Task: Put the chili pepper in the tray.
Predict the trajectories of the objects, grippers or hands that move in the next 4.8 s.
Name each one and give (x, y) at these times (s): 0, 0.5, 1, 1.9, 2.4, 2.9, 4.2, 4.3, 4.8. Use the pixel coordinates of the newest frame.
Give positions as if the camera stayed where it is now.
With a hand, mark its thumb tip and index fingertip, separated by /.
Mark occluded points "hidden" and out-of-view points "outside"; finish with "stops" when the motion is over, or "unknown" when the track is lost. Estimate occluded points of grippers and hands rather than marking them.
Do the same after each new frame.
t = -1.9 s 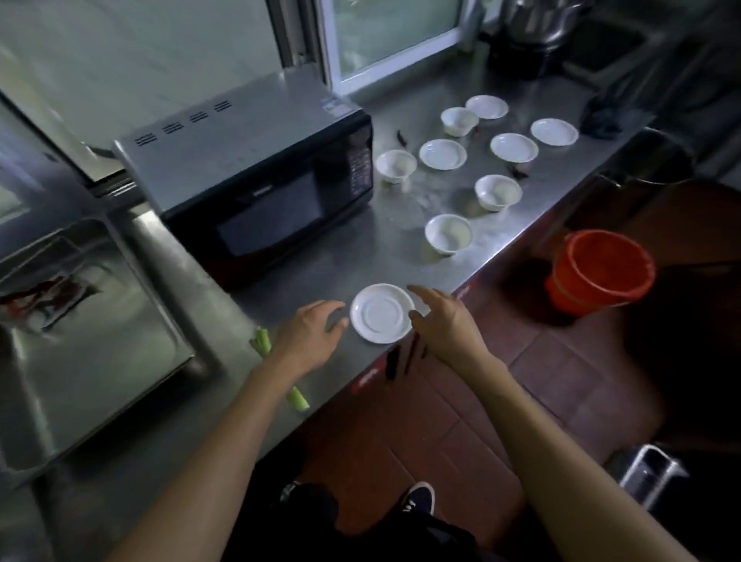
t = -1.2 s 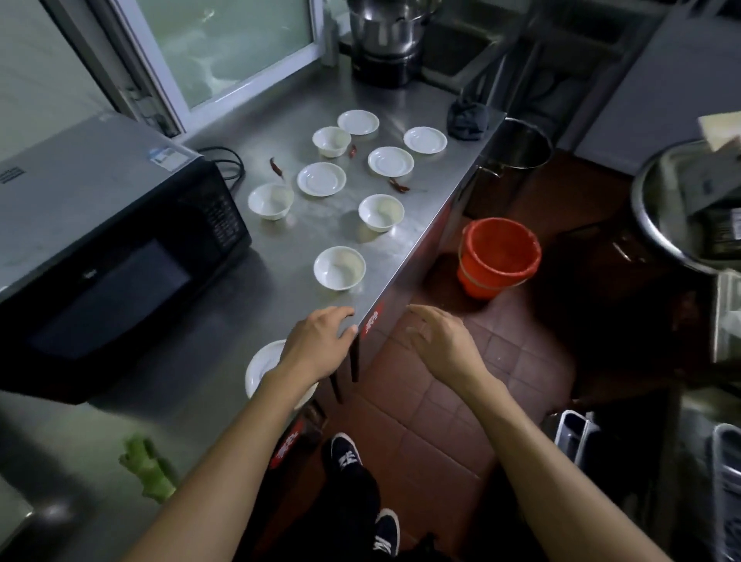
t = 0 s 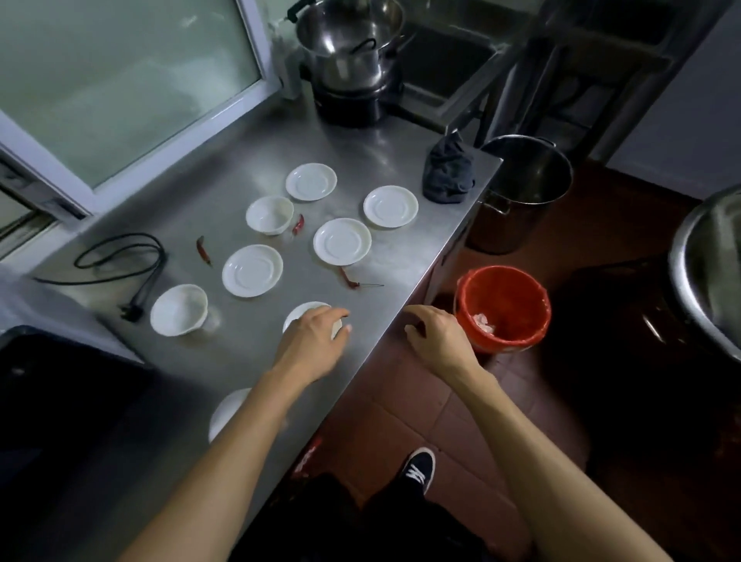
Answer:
dark red chili pepper with long stem: (350, 279) (350, 279) (340, 278) (331, 211) (324, 201) (325, 199) (169, 379) (145, 426) outside
curved red chili pepper: (299, 225) (299, 225) (299, 225) (301, 217) (303, 224) (307, 225) (148, 444) (124, 496) outside
left hand: (347, 326)/(346, 314) (321, 279)/(320, 270) (309, 265)/(308, 260) (307, 224)/(299, 210) (303, 230)/(302, 226) (304, 225)/(305, 226) (143, 461)/(143, 448) (121, 522)/(114, 506) outside
right hand: (412, 330)/(407, 311) (366, 286)/(360, 276) (350, 279)/(349, 279) (339, 207)/(337, 209) (333, 196)/(329, 196) (333, 193)/(329, 194) (189, 370)/(177, 373) (160, 417)/(148, 422) outside

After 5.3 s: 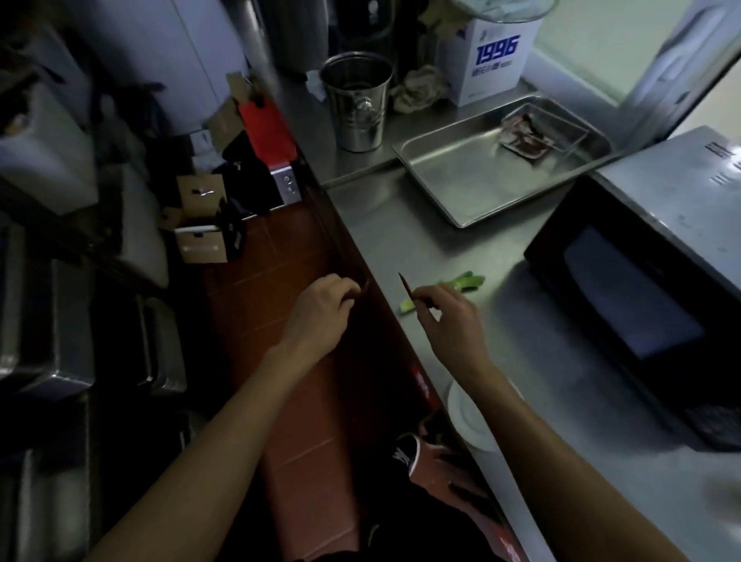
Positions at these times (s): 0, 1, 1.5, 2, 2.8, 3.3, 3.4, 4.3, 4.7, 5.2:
dark red chili pepper with long stem: (409, 290) (408, 176) (462, 166) (501, 154) (543, 130) (545, 124) (543, 126) hidden hidden hidden
curved red chili pepper: (361, 290) (364, 169) (422, 159) (470, 141) (540, 122) (529, 132) (529, 132) hidden hidden hidden
left hand: (351, 299)/(358, 289) (353, 174)/(361, 172) (413, 163)/(421, 162) (463, 140)/(468, 143) (532, 118)/(542, 117) (526, 126)/(527, 126) (524, 124)/(523, 125) (510, 126)/(515, 126) (483, 159)/(493, 159) (479, 225)/(504, 219)
right hand: (419, 302)/(415, 296) (414, 183)/(411, 177) (464, 177)/(464, 171) (502, 164)/(504, 158) (541, 137)/(544, 131) (547, 127)/(547, 125) (547, 126)/(545, 124) (526, 138)/(531, 137) (498, 173)/(505, 173) (484, 261)/(506, 258)

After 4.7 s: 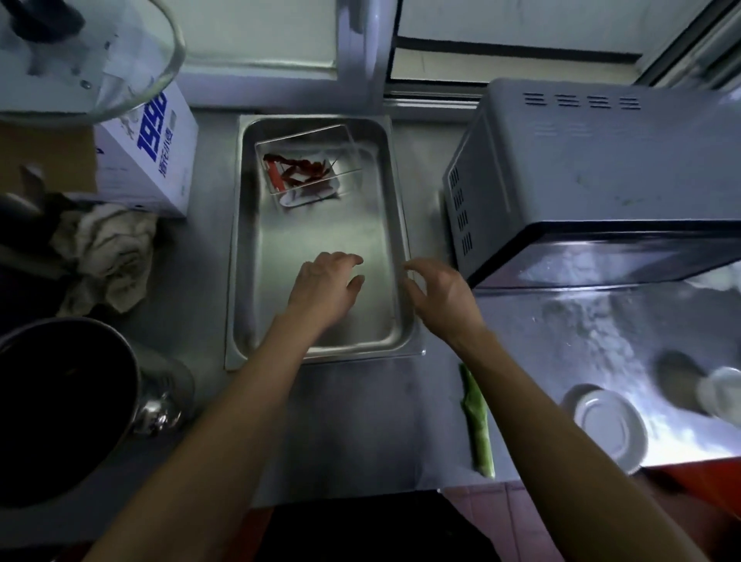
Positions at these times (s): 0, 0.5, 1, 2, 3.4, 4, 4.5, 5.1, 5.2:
slender red chili pepper: hidden hidden (721, 231) (721, 231) (721, 231) (718, 223) (714, 232) outside outside
left hand: (361, 275)/(358, 258) (495, 361)/(491, 324) outside outside outside (726, 236)/(711, 225) outside/(728, 222) outside outside
right hand: (411, 281)/(409, 270) (550, 388)/(548, 358) outside outside outside (723, 234)/(718, 226) (732, 239)/(721, 236) outside outside

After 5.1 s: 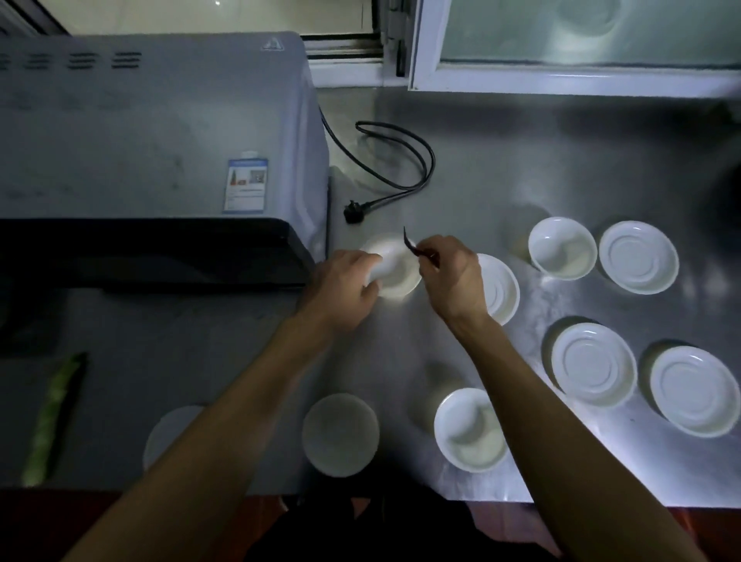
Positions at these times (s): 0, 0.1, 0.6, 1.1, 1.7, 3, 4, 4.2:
slender red chili pepper: (415, 249) (397, 264) (239, 378) outside outside outside outside outside
left hand: (373, 284)/(373, 262) (355, 300)/(353, 279) (172, 437)/(180, 395) outside outside outside outside outside
right hand: (428, 260)/(420, 252) (410, 273)/(402, 263) (255, 381)/(235, 370) (16, 488)/outside outside outside outside outside

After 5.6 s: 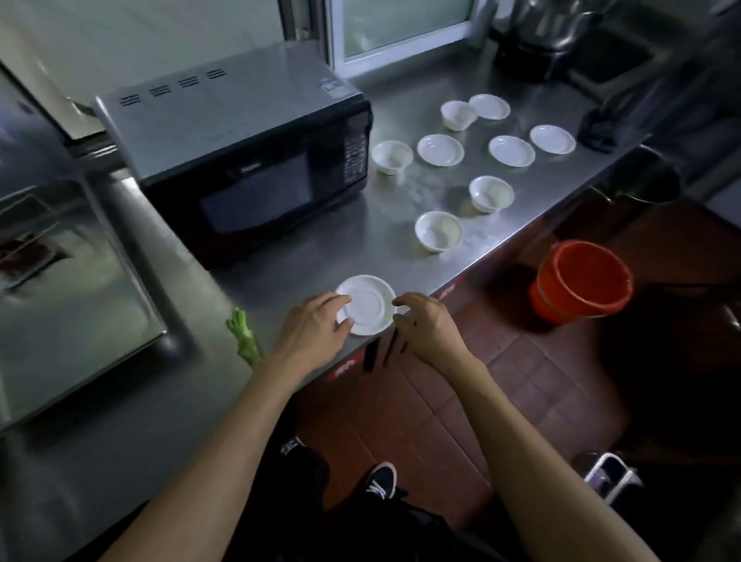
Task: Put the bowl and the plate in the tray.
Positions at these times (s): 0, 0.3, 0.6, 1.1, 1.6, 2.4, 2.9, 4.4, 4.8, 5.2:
small white bowl: (439, 232) (439, 232) (439, 232) (439, 232) (444, 226) (436, 212) (396, 264) (128, 417) (61, 376) outside
small white bowl: (491, 195) (491, 195) (491, 195) (491, 195) (491, 195) (472, 190) (427, 224) (157, 320) (113, 291) (47, 293)
left hand: (350, 320)/(347, 299) (404, 307)/(404, 287) (438, 271)/(438, 253) (449, 235)/(448, 217) (465, 238)/(458, 207) (464, 216)/(444, 189) (429, 262)/(396, 235) (168, 392)/(97, 390) (100, 356)/(36, 349) (21, 340)/outside
right hand: (400, 318)/(395, 303) (455, 321)/(443, 309) (476, 287)/(471, 277) (476, 251)/(473, 241) (491, 216)/(491, 196) (467, 205)/(461, 176) (427, 249)/(408, 209) (167, 357)/(128, 314) (120, 326)/(88, 283) (52, 326)/(30, 285)

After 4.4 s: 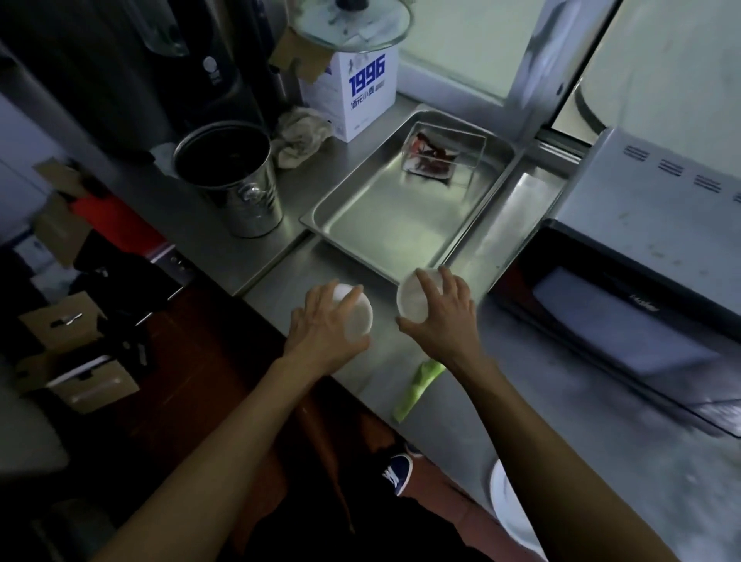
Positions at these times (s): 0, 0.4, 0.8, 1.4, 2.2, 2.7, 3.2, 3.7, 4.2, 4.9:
small white bowl: (344, 313) (360, 250) (361, 197) (358, 190) (411, 172) (408, 180) (403, 180) (403, 180) (403, 180) hidden
small white bowl: (425, 297) (435, 247) (414, 201) (401, 181) hidden hidden hidden (397, 186) (397, 186) hidden
left hand: (370, 336)/(357, 284) (382, 268)/(373, 227) (377, 209)/(375, 174) (370, 204)/(370, 173) (422, 187)/(425, 156) (419, 198)/(425, 171) (409, 193)/(413, 168) (414, 267)/(431, 243) (471, 495)/(505, 468) outside
right hand: (397, 319)/(421, 271) (408, 267)/(433, 226) (392, 217)/(416, 187) (381, 194)/(404, 171) (439, 194)/(449, 178) (434, 195)/(445, 180) (428, 200)/(444, 184) (439, 290)/(461, 273) outside outside

